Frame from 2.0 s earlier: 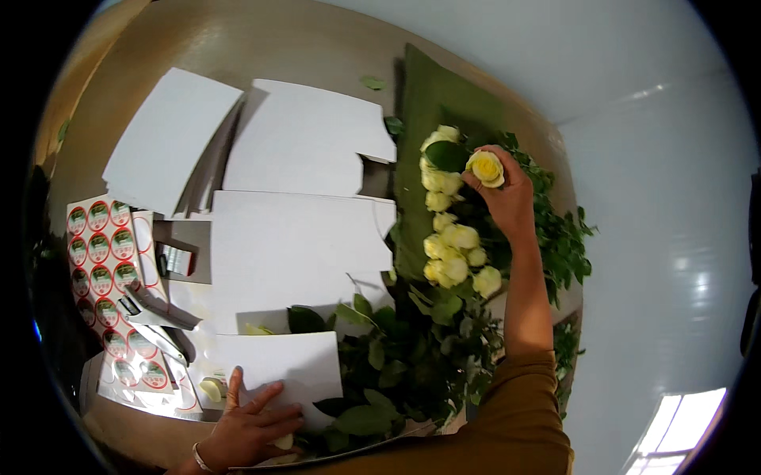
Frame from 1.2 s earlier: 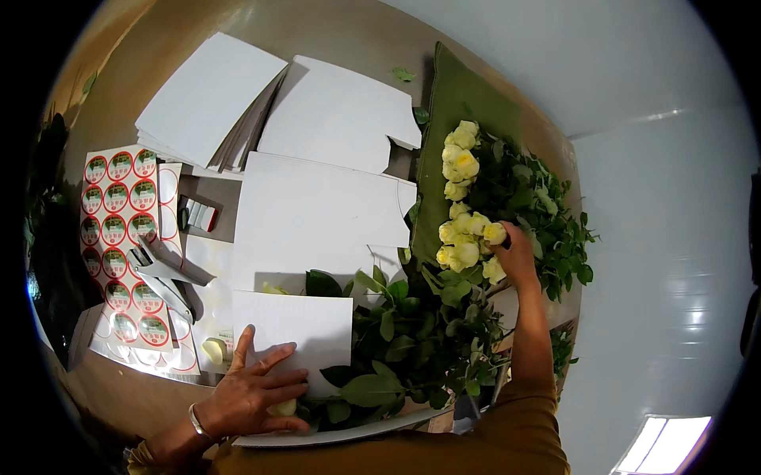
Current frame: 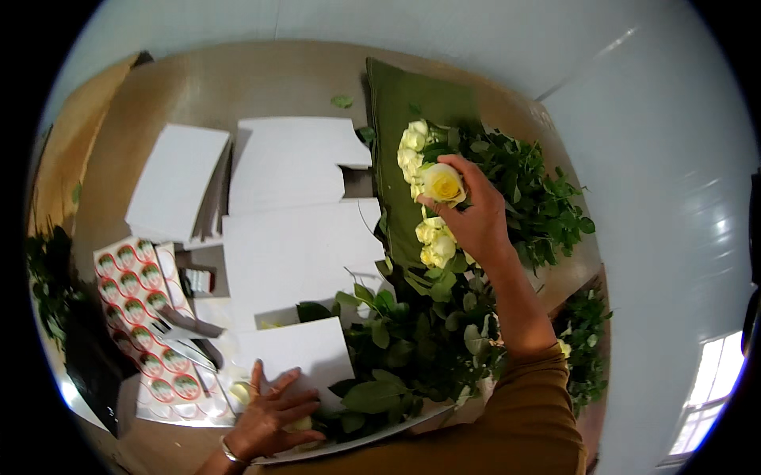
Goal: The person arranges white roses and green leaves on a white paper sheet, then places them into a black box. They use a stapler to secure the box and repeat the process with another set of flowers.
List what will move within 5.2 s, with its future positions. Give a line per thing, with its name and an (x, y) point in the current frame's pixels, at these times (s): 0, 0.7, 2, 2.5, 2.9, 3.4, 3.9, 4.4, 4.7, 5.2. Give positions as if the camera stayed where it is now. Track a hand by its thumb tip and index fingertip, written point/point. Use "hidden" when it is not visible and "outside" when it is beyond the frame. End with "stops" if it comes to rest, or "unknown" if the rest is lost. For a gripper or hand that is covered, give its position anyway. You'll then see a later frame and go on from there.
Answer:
large pale yellow rose: (442, 183) (461, 147) (297, 240) stops
pale yellow rose: hidden hidden (389, 234) (477, 256) (466, 226) stops
pale yellow rose: hidden hidden hidden (416, 168) (416, 168) (430, 171) (531, 187) (466, 227) stops
left hand: (321, 438)/(312, 411) (315, 435)/(312, 407) (322, 439)/(316, 414) (323, 440)/(318, 414) (325, 440)/(319, 414) (327, 442)/(319, 420) stops
right hand: (424, 201)/(441, 160) (437, 163)/(466, 122) (393, 176)/(400, 180) (524, 184)/(529, 167) (514, 205)/(516, 200) (438, 183)/(439, 158) (521, 197)/(541, 171) (458, 155)/(463, 131) (450, 163)/(440, 121) (487, 181)/(493, 164)

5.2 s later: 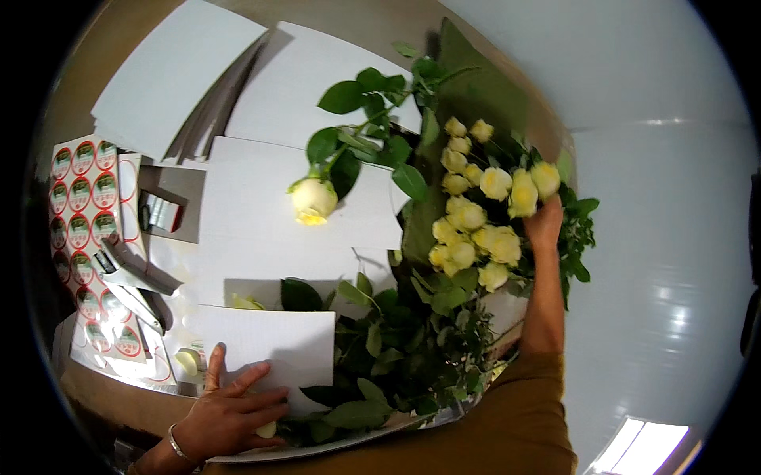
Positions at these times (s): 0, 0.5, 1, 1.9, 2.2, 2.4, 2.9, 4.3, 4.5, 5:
large pale yellow rose: (313, 199) (313, 199) (313, 199) (313, 199) (313, 199) (313, 199) (313, 199) (322, 192) (729, 235) (265, 320)
pale yellow rose: (545, 179) (530, 269) (521, 253) (275, 408) (259, 399) (257, 410) (264, 423) stops
pale yellow rose: (523, 194) (494, 233) (494, 233) hidden hidden hidden hidden hidden hidden hidden
pale yellow rose: hidden hidden hidden hidden hidden hidden (513, 268) (256, 411) stops
left hand: (282, 444)/(277, 417) (272, 443)/(271, 417) (272, 440)/(272, 414) (283, 422)/(254, 356) (281, 424)/(267, 362) (278, 426)/(276, 382) (269, 405)/(274, 381) (270, 392)/(267, 368) (268, 376)/(265, 360) (275, 369)/(210, 306)
right hand: (522, 203)/(535, 188) (511, 245)/(523, 230) (519, 258)/(523, 239) (320, 397)/(300, 373) (290, 388)/(273, 365) (393, 304)/(385, 281) (489, 264)/(511, 220) (355, 176)/(333, 139) (682, 182)/(702, 161) (302, 342)/(293, 321)

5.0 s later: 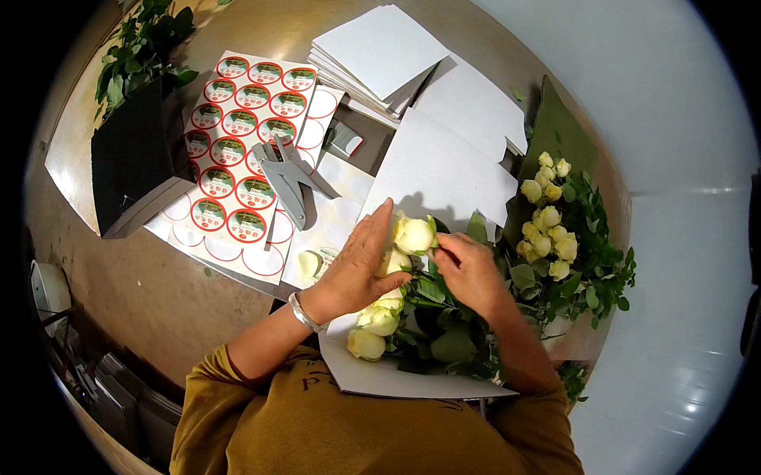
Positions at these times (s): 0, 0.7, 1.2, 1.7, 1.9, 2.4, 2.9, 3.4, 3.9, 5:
grey plier stapler: (287, 179) (287, 179) (287, 179) (287, 179) (287, 179) (287, 179) (287, 179) (287, 179) (287, 179) (285, 316)
black and white cardboard bouquet wrapper: (434, 202) (434, 202) (438, 199) (463, 220) (442, 271) (434, 275) (413, 305) (409, 312) (428, 293) (430, 323)
left hand: (403, 279)/(389, 203) (404, 284)/(420, 239) (401, 282)/(418, 240) (396, 282)/(413, 242) (384, 269)/(401, 248) (406, 285)/(423, 209) (404, 282)/(423, 224) (411, 283)/(424, 231) (407, 288)/(436, 224) (411, 307)/(449, 252)
right hand: (440, 255)/(438, 238) (470, 183)/(465, 173) (472, 128)/(473, 141) (478, 183)/(462, 181) (435, 288)/(419, 230) (464, 372)/(440, 325) (429, 308)/(441, 299) (425, 303)/(438, 295) (360, 361)/(366, 352) (246, 337)/(270, 310)

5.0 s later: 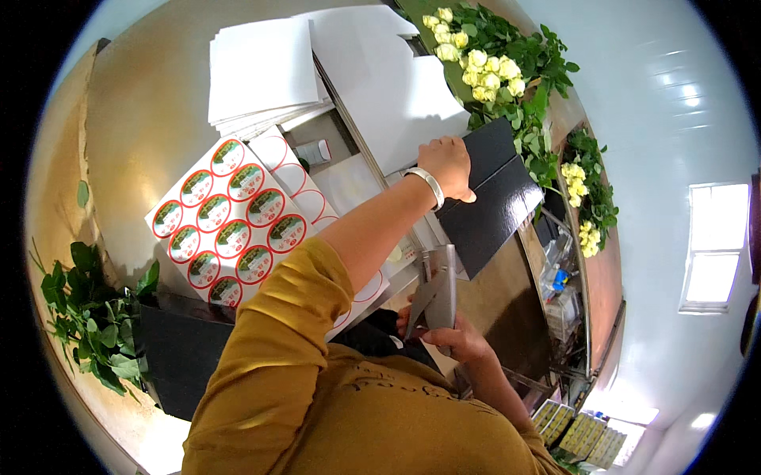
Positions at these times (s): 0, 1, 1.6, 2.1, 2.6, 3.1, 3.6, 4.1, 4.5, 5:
grey plier stapler: (435, 289) (444, 261) (438, 267) (544, 165) (524, 155) (530, 150) (492, 99) (512, 136) (518, 135) (519, 132)
black and white cardboard bouquet wrapper: (485, 196) (486, 190) (487, 197) (479, 190) (481, 185) (485, 180) (470, 186) (476, 180) (484, 173) (485, 174)
left hand: (468, 199)/(449, 144) (470, 198)/(450, 141) (469, 197)/(449, 142) (458, 199)/(440, 138) (455, 210)/(437, 144) (468, 202)/(438, 148) (496, 138)/(456, 137) (480, 131)/(457, 143) (483, 137)/(462, 147) (480, 140)/(469, 144)
right hand: (428, 330)/(409, 302) (426, 276)/(420, 285) (424, 305)/(432, 293) (552, 193)/(545, 177) (535, 166)/(519, 152) (543, 159)/(528, 145) (505, 111)/(494, 94) (514, 143)/(506, 133) (520, 148)/(510, 134) (521, 142)/(511, 131)

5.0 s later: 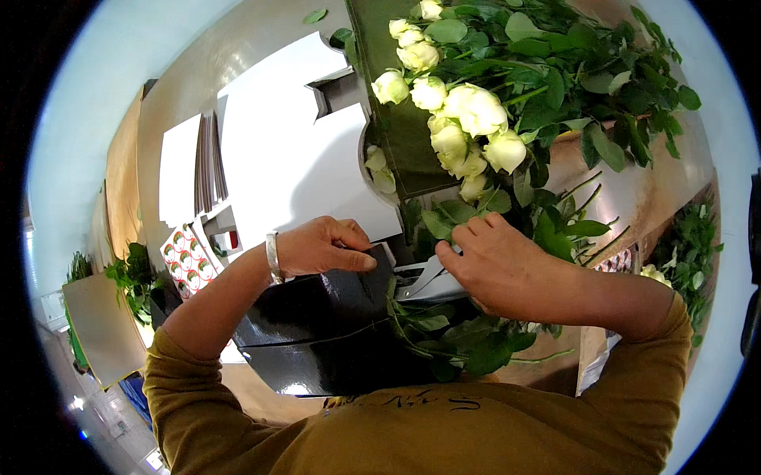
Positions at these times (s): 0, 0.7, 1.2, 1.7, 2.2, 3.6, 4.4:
grey plier stapler: (428, 280) (439, 255) (435, 251) (428, 246) (543, 358) (415, 384) (408, 368)
black and white cardboard bouquet wrapper: (323, 327) (320, 327) (318, 328) (319, 330) (323, 332) (240, 402) (241, 381)
left hand: (368, 269)/(365, 265) (376, 263)/(371, 260) (376, 256)/(369, 261) (373, 238)/(357, 257) (373, 248)/(355, 250) (346, 403)/(332, 378) (329, 368)/(328, 363)
right hand: (476, 276)/(459, 254) (489, 264)/(447, 218) (473, 262)/(435, 222) (455, 253)/(453, 222) (517, 416)/(503, 372) (421, 400)/(387, 379) (488, 363)/(440, 347)

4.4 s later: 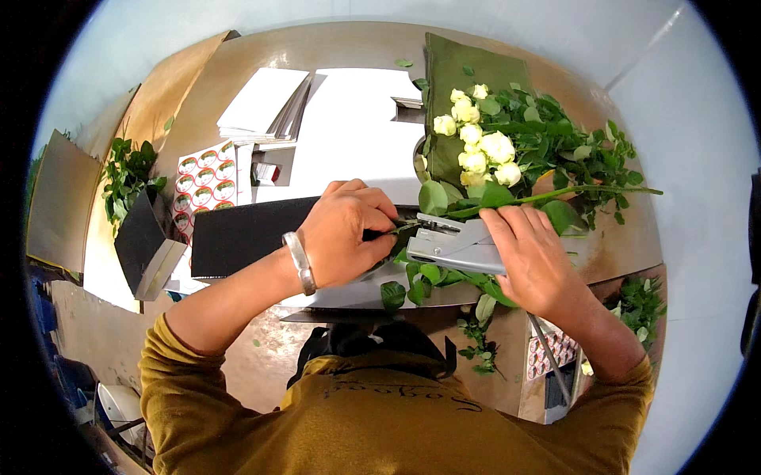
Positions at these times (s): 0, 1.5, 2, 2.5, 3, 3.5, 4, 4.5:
grey plier stapler: (458, 245) (218, 303) (203, 216) (209, 233) (209, 233) (209, 233) (209, 233) (216, 219)
black and white cardboard bouquet wrapper: (274, 243) (126, 198) (136, 228) (132, 235) (133, 236) (134, 237) (129, 231) (126, 235)
bouquet in black cardboard box: (147, 247) (147, 247) (147, 247) (147, 247) (189, 273) (202, 272) (212, 265) (212, 265)
left hand: (385, 245)/(386, 240) (116, 247)/(114, 202) (109, 238)/(128, 237) (106, 248)/(124, 252) (108, 255)/(128, 257) (113, 256)/(128, 259) (145, 273)/(130, 229) (143, 274)/(130, 232)
right hand: (507, 258)/(492, 212) (262, 327)/(262, 304) (227, 228)/(244, 203) (131, 205)/(156, 197) (138, 209)/(160, 196) (135, 212)/(158, 198) (141, 211)/(166, 196) (224, 232)/(234, 210)

